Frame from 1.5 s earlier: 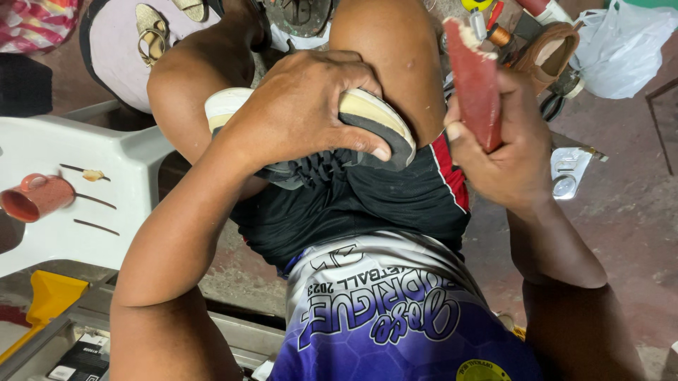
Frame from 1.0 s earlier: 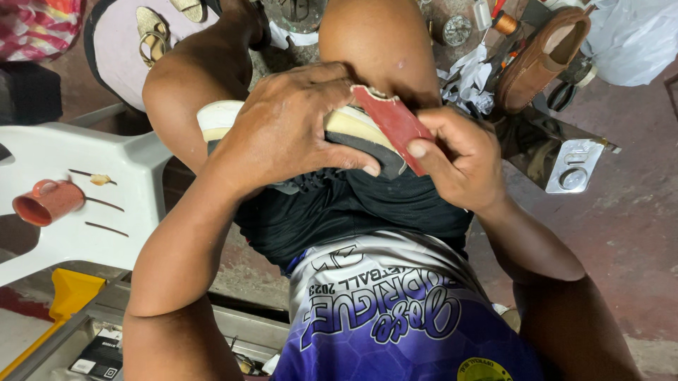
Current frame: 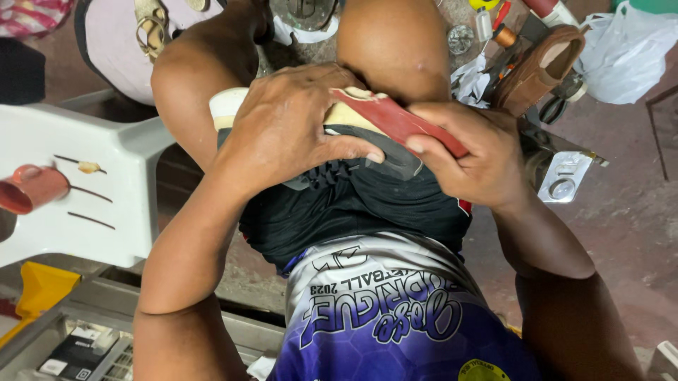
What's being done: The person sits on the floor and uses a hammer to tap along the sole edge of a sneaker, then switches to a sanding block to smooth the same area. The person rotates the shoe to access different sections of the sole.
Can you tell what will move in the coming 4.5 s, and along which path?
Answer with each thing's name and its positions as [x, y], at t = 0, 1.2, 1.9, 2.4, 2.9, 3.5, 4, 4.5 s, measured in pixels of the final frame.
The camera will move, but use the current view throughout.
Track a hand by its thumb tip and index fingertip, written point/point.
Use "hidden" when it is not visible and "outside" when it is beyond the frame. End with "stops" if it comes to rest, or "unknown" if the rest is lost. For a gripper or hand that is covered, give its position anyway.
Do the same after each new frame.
red sandpaper block: [400, 123] [413, 126] [390, 104] [406, 98] [369, 81] [475, 117] [439, 145] [434, 139]
right hand: [406, 136]/[412, 111] [421, 144]/[427, 115] [404, 125]/[410, 97] [424, 137]/[437, 107] [399, 120]/[410, 90] [449, 155]/[467, 125] [417, 157]/[451, 133] [422, 147]/[451, 128]

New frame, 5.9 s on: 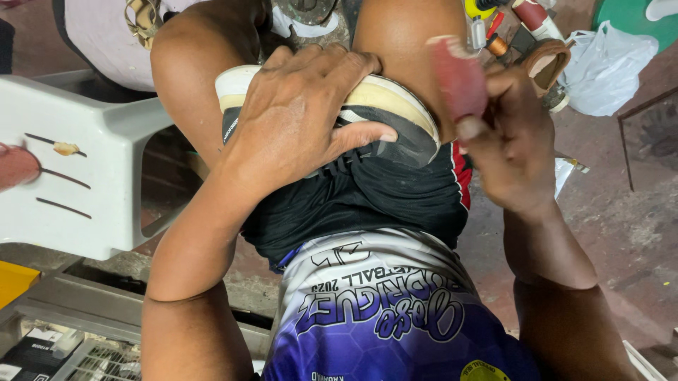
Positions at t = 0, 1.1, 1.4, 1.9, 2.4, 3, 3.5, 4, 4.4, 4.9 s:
black sneaker with white stripes: [341, 116] [327, 131] [323, 133] [325, 121] [318, 116] [313, 115] [327, 121] [322, 122] stops
red sandpaper block: [459, 85] [476, 98] [450, 85] [449, 72] [443, 74] [481, 159] [481, 160] [428, 169] [414, 136] [405, 136]
left hand: [394, 142]/[369, 59] [297, 170]/[255, 160] [291, 187]/[266, 161] [325, 170]/[291, 141] [287, 133]/[281, 110] [309, 130]/[312, 122] [343, 122]/[350, 124] [349, 142]/[362, 137] [354, 146]/[365, 135] [348, 137]/[355, 135]
right hand: [457, 123]/[472, 108] [461, 170]/[486, 111] [415, 164]/[453, 90] [416, 146]/[457, 72] [400, 152]/[449, 78] [460, 156]/[476, 128] [468, 156]/[461, 140] [423, 169]/[429, 163] [401, 142]/[411, 132] [394, 140]/[398, 120]

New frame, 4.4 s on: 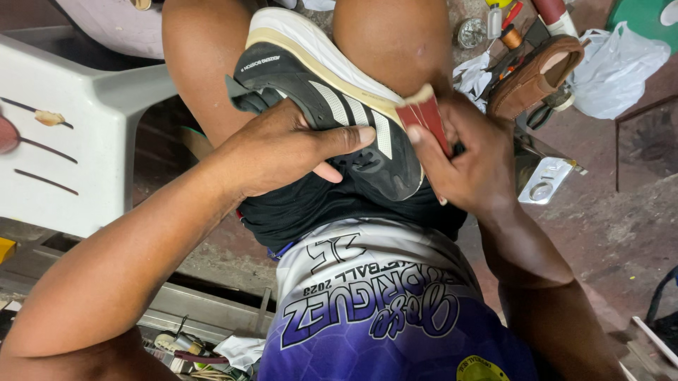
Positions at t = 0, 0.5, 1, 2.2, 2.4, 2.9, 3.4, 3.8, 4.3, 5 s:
black sneaker with white stripes: [334, 104] [329, 104] [323, 109] [322, 116] [317, 120] [323, 118] [331, 119] [329, 114] [328, 120] [330, 120]
red sandpaper block: [427, 127] [418, 127] [424, 159] [433, 106] [427, 143] [424, 141] [417, 141] [427, 149] [439, 160] [438, 155]
left hand: [368, 133]/[375, 122] [360, 123]/[364, 122] [357, 131]/[360, 135] [349, 150]/[356, 151] [348, 170]/[353, 162] [353, 168]/[355, 160] [359, 176]/[360, 164] [356, 160]/[356, 158] [352, 152]/[359, 150] [348, 149]/[355, 145]
right hand: [413, 132]/[423, 123] [406, 129]/[412, 109] [415, 156]/[425, 138] [416, 122]/[429, 95] [390, 173]/[410, 119] [394, 168]/[408, 116] [387, 169]/[392, 115] [396, 170]/[396, 116] [402, 185]/[402, 122] [403, 173]/[403, 121]

